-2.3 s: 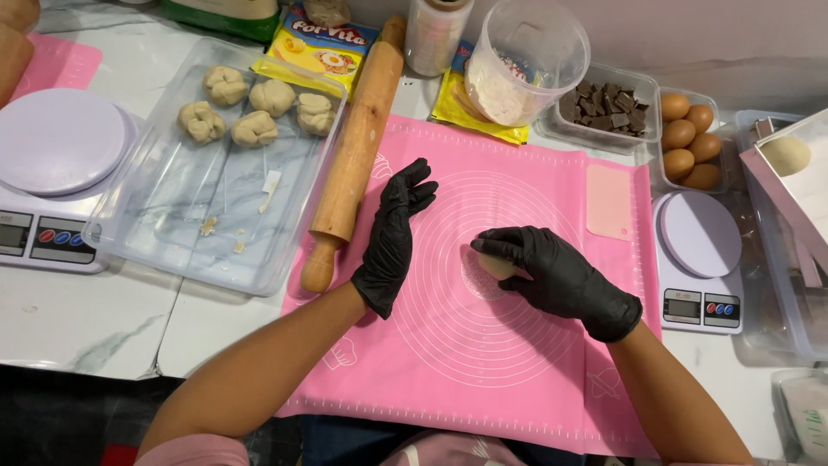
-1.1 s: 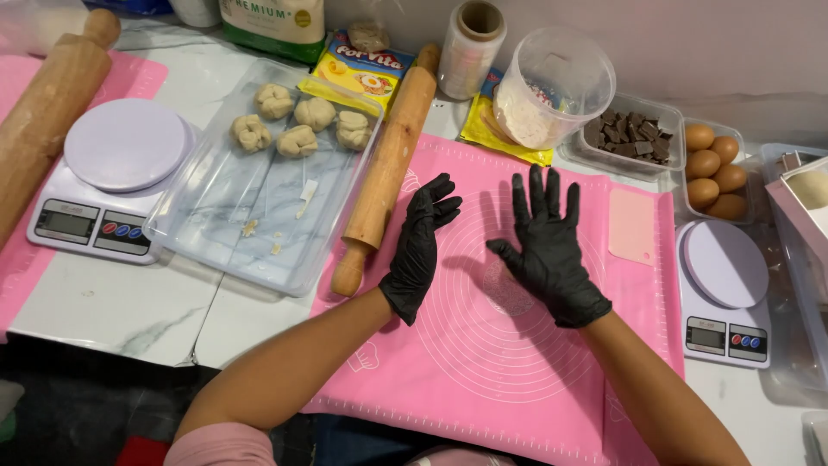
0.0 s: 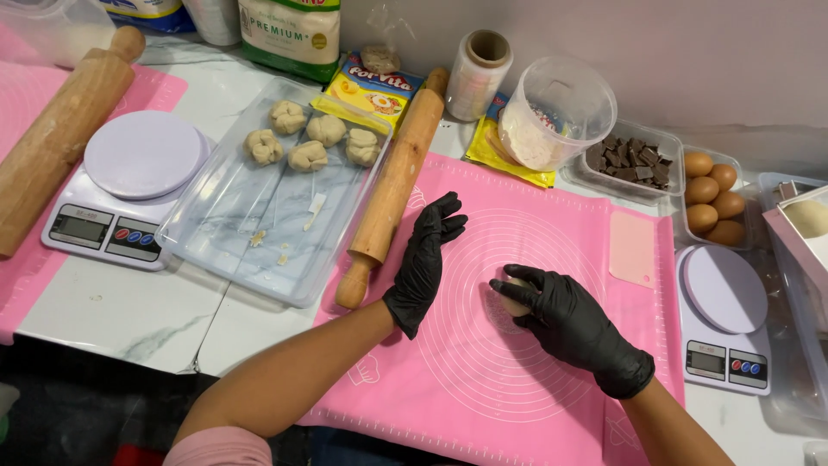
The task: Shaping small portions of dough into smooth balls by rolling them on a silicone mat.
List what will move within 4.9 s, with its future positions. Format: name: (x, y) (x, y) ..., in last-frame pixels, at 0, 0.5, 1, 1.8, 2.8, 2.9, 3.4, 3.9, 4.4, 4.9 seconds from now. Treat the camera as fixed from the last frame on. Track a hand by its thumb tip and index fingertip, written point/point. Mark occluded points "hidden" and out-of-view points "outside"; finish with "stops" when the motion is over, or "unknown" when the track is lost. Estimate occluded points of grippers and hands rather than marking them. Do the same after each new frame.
smooth pale dough ball: (515, 299) (510, 307) (502, 318) hidden (520, 297) (521, 302) (523, 299) (525, 296) (527, 292) (525, 287)
right hand: (510, 321)/(493, 283) (504, 272)/(501, 216) (468, 322)/(493, 228) (486, 299)/(493, 227) (506, 336)/(515, 275) (507, 343)/(516, 283) (476, 314)/(475, 263) (474, 370)/(460, 276) (553, 252)/(523, 194) (486, 311)/(502, 230)

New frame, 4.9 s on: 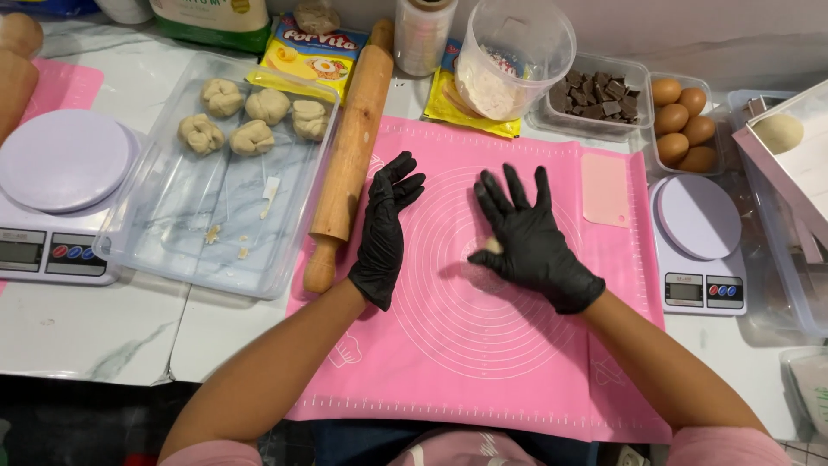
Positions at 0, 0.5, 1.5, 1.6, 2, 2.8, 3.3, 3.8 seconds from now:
smooth pale dough ball: (495, 246) (491, 283) (500, 290) (501, 290) (504, 293) hidden hidden (494, 256)
right hand: (461, 275)/(468, 189) (497, 306)/(473, 253) (451, 360)/(419, 249) (452, 347)/(430, 242) (494, 326)/(467, 268) (442, 342)/(423, 263) (445, 329)/(421, 243) (502, 275)/(465, 230)

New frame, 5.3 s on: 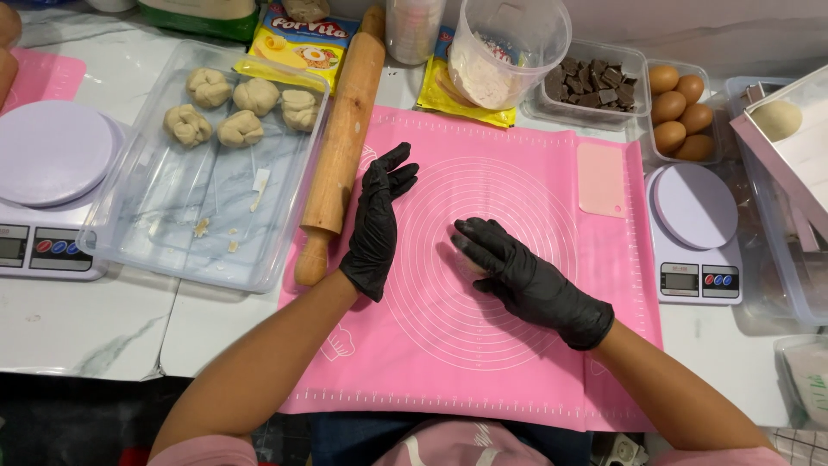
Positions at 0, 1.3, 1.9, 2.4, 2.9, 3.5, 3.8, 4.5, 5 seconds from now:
smooth pale dough ball: (477, 264) (465, 233) (465, 242) (469, 237) (476, 232) (474, 230) (476, 232) stops
left hand: (375, 162)/(402, 143) (466, 232)/(466, 216) (481, 252)/(474, 207) (485, 248)/(479, 211) (475, 246)/(468, 206) (476, 253)/(471, 200) (482, 252)/(472, 204) (476, 252)/(474, 222) (481, 256)/(479, 226)
right hand: (467, 281)/(450, 236) (434, 263)/(436, 200) (441, 244)/(432, 210) (448, 233)/(437, 211) (449, 225)/(444, 197) (452, 247)/(443, 203) (449, 232)/(435, 199) (452, 225)/(443, 197) (445, 236)/(443, 202)

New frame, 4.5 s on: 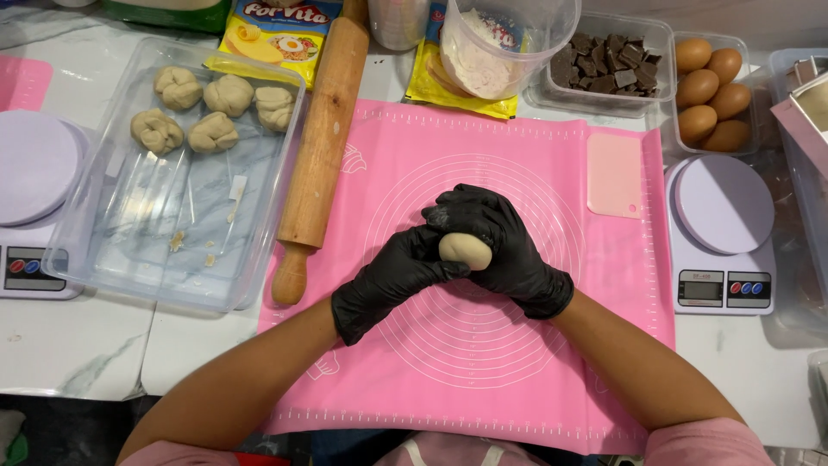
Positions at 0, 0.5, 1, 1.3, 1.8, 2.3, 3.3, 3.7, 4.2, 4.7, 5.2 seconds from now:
left hand: (468, 269)/(468, 233) (474, 272)/(473, 237) (464, 259)/(463, 242) (457, 248)/(461, 242) (472, 272)/(470, 247) (470, 264)/(469, 242) (468, 277)/(468, 240) (468, 265)/(475, 232) (470, 261)/(473, 237) (459, 262)/(460, 242) (461, 257)/(459, 238)
right hand: (436, 247)/(427, 213) (430, 257)/(430, 216) (425, 263)/(434, 211) (425, 272)/(428, 224) (422, 294)/(423, 223) (421, 266)/(425, 216) (429, 262)/(421, 229) (433, 246)/(433, 213) (430, 236)/(444, 194) (414, 258)/(436, 194) (440, 241)/(440, 204)

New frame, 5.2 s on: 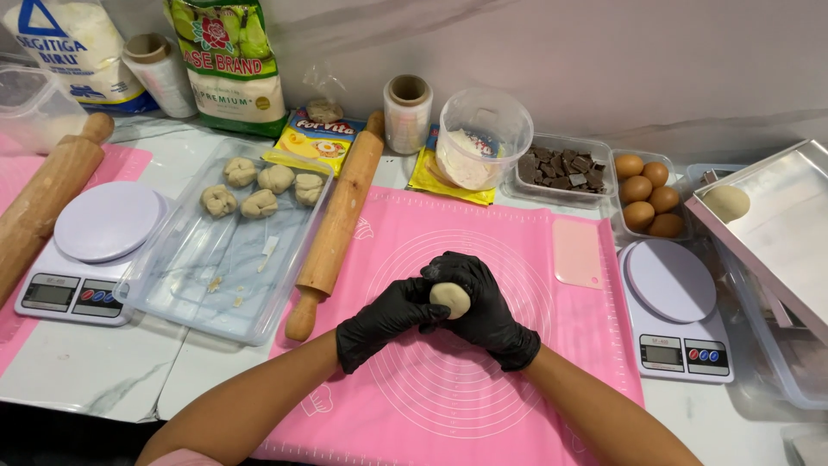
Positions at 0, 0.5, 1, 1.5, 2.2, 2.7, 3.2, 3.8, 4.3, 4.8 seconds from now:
left hand: (445, 312)/(445, 298) (448, 321)/(449, 303) (454, 325)/(455, 291) (451, 324)/(452, 291) (452, 327)/(452, 298) (454, 326)/(455, 294) (451, 315)/(451, 285) (450, 307)/(451, 297) (461, 328)/(449, 282) (469, 320)/(462, 268)
right hand: (423, 286)/(425, 259) (420, 309)/(421, 263) (418, 295)/(422, 273) (414, 307)/(425, 272) (416, 304)/(417, 276) (420, 293)/(422, 277) (425, 312)/(425, 271) (429, 296)/(420, 268) (425, 304)/(424, 273) (429, 314)/(427, 281)

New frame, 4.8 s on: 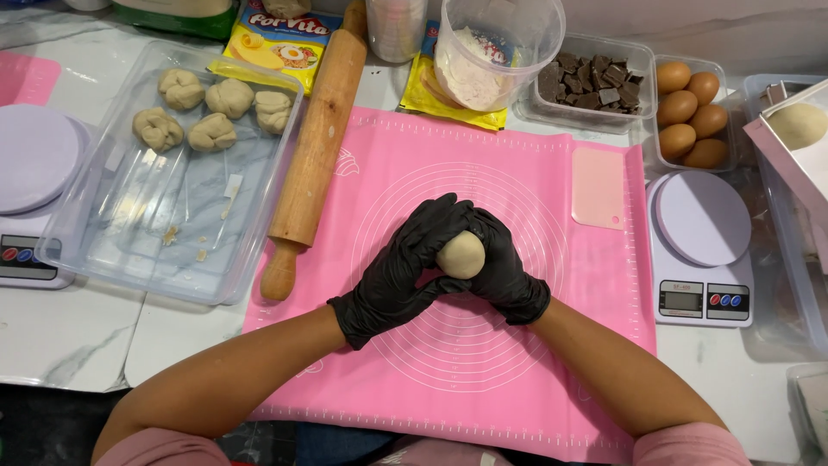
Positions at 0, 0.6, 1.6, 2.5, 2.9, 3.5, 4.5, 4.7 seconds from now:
smooth pale dough ball: (461, 255) (456, 267) (453, 279) (436, 236) (437, 224) stops
left hand: (478, 275)/(471, 215) (480, 290)/(477, 233) (486, 311)/(482, 234) (455, 253)/(439, 193) (458, 250)/(445, 192) (463, 251)/(448, 193) (461, 253)/(448, 176) (457, 250)/(445, 181)
right hand: (429, 266)/(427, 227) (430, 279)/(427, 239) (427, 292)/(424, 250) (448, 222)/(426, 212) (445, 215)/(426, 195) (452, 215)/(428, 195) (439, 232)/(423, 194) (447, 231)/(432, 197)

